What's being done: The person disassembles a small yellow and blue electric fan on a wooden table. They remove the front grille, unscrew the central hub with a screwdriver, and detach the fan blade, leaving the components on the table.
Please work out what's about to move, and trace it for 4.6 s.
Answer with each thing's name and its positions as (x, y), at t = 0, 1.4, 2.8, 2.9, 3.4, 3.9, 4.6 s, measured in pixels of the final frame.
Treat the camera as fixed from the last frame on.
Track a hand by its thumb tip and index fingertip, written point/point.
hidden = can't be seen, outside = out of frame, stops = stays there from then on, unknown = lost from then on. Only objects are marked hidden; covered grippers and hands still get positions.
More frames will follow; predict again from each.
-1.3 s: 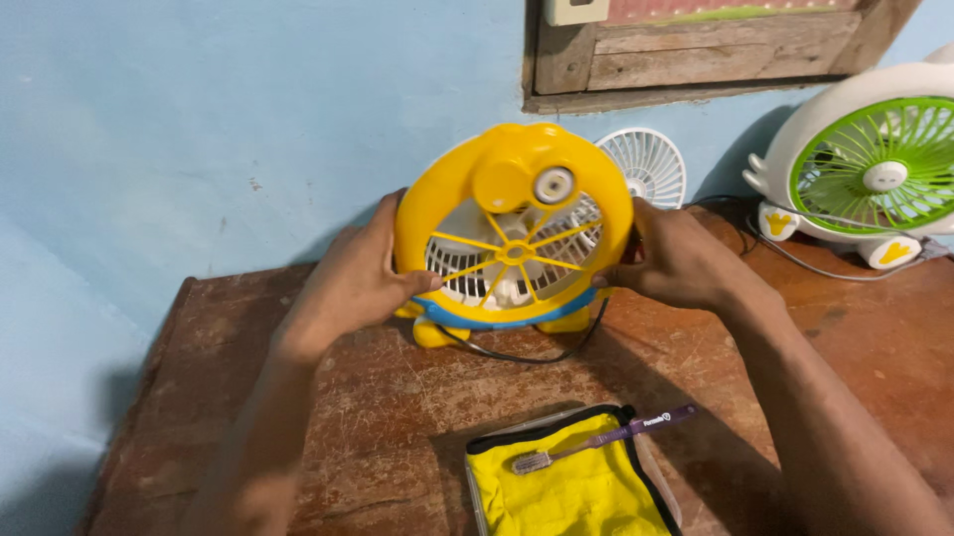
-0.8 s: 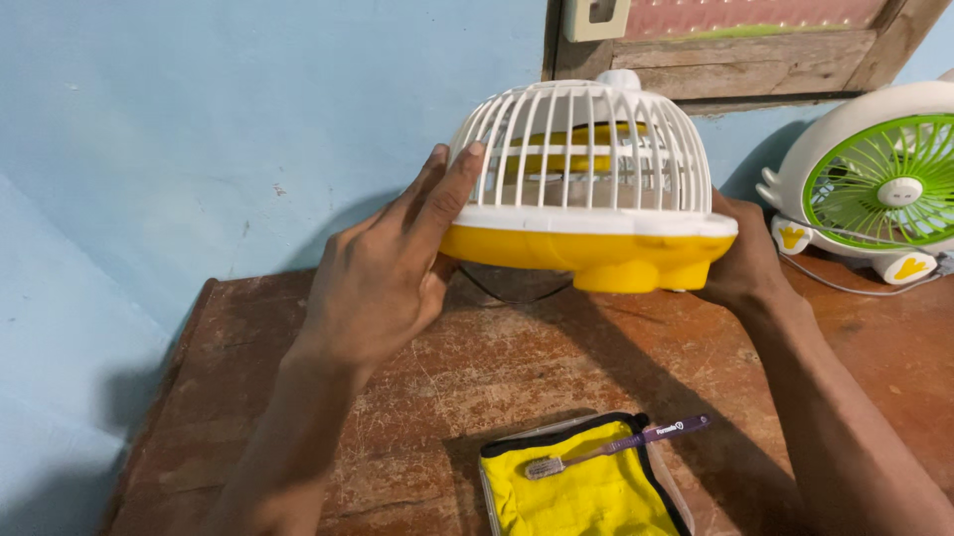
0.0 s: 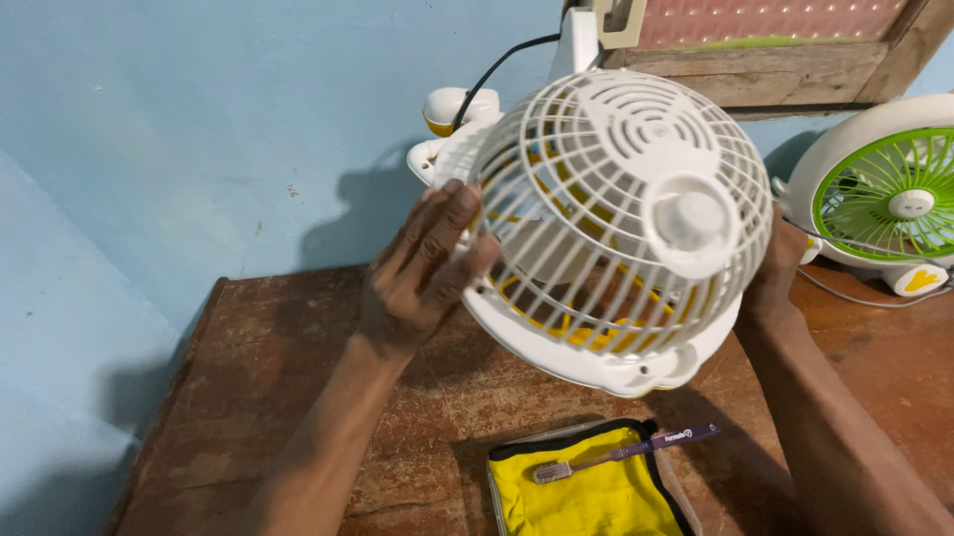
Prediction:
yellow and blue electric fan: (604, 231) (530, 169) (503, 232) (502, 230) (503, 228) (512, 226) (520, 241)
red and black screwdriver: hidden (707, 232) (863, 373) (842, 346) (794, 310) (751, 276) (639, 307)
small white plastic hub nut: hidden (740, 405) (759, 323) (749, 295) (703, 279) (670, 268) (670, 268)
left hand: (484, 239)/(494, 236) (417, 224)/(393, 197) (439, 251)/(420, 246) (437, 252)/(416, 249) (442, 255)/(419, 249) (452, 255)/(404, 228) (463, 218)/(466, 173)
right hand: (742, 209)/(731, 199) (638, 230)/(681, 151) (749, 319)/(734, 310) (755, 289)/(747, 285) (709, 269)/(712, 258) (762, 218)/(749, 204) (621, 279)/(627, 258)

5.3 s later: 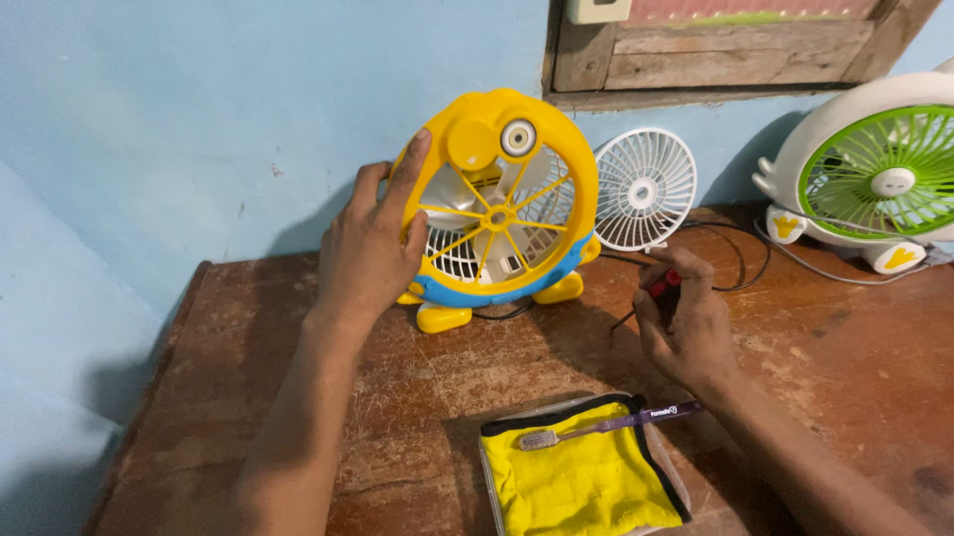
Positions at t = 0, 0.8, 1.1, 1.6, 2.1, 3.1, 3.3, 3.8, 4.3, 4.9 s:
red and black screwdriver: (656, 292) (653, 295) (634, 305) (610, 321) (595, 327) (595, 322) (595, 322) (600, 302) (621, 284) (610, 284)
left hand: (422, 222)/(420, 136) (415, 218)/(405, 133) (414, 218)/(409, 134) (408, 214)/(402, 132) (409, 218)/(403, 134) (403, 213)/(393, 133) (406, 214)/(393, 137) (409, 213)/(399, 135) (414, 214)/(403, 138) (413, 215)/(383, 130)
right hand: (639, 296)/(662, 252) (641, 298)/(667, 265) (653, 287)/(663, 268) (626, 320)/(627, 308) (613, 338)/(614, 313) (616, 333)/(617, 304) (619, 334)/(619, 304) (622, 316)/(624, 284) (626, 308)/(640, 282) (626, 308)/(639, 281)

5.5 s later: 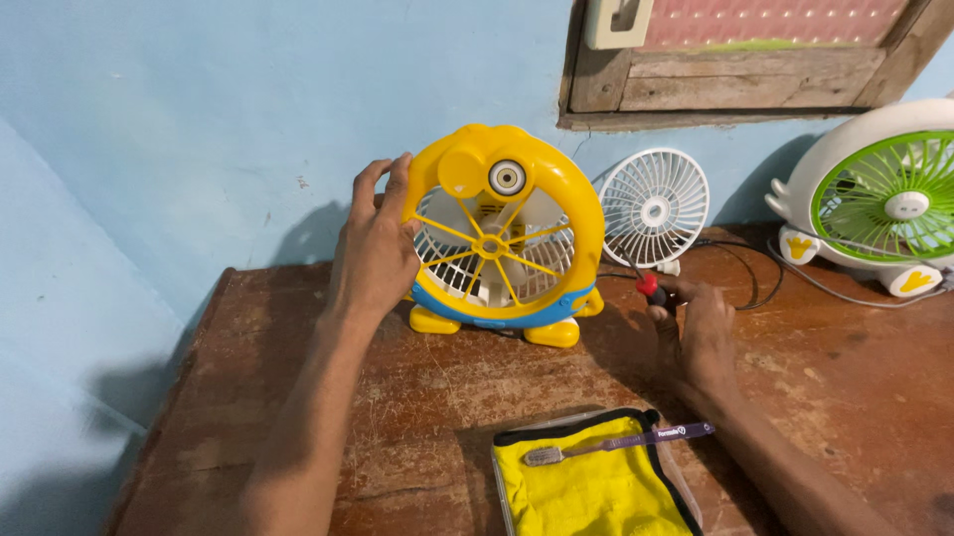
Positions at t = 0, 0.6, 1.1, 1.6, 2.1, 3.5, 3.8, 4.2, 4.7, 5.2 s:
yellow and blue electric fan: (496, 238) (494, 235) (498, 233) (483, 214) stops
red and black screwdriver: (648, 284) (645, 276) (664, 258) (646, 271) (604, 293) (570, 244) (563, 214) (564, 224) (562, 219) (570, 177)
left hand: (411, 230)/(405, 158) (414, 225)/(399, 150) (424, 230)/(403, 159) (404, 226)/(368, 171) (407, 225)/(367, 169) stops
right hand: (651, 308)/(665, 283) (653, 302)/(658, 282) (677, 276)/(654, 260) (659, 287)/(641, 277) (622, 317)/(610, 304) (587, 267)/(590, 239) (580, 239)/(582, 208) (584, 238)/(585, 216) (577, 237)/(581, 217) (590, 197)/(593, 175)

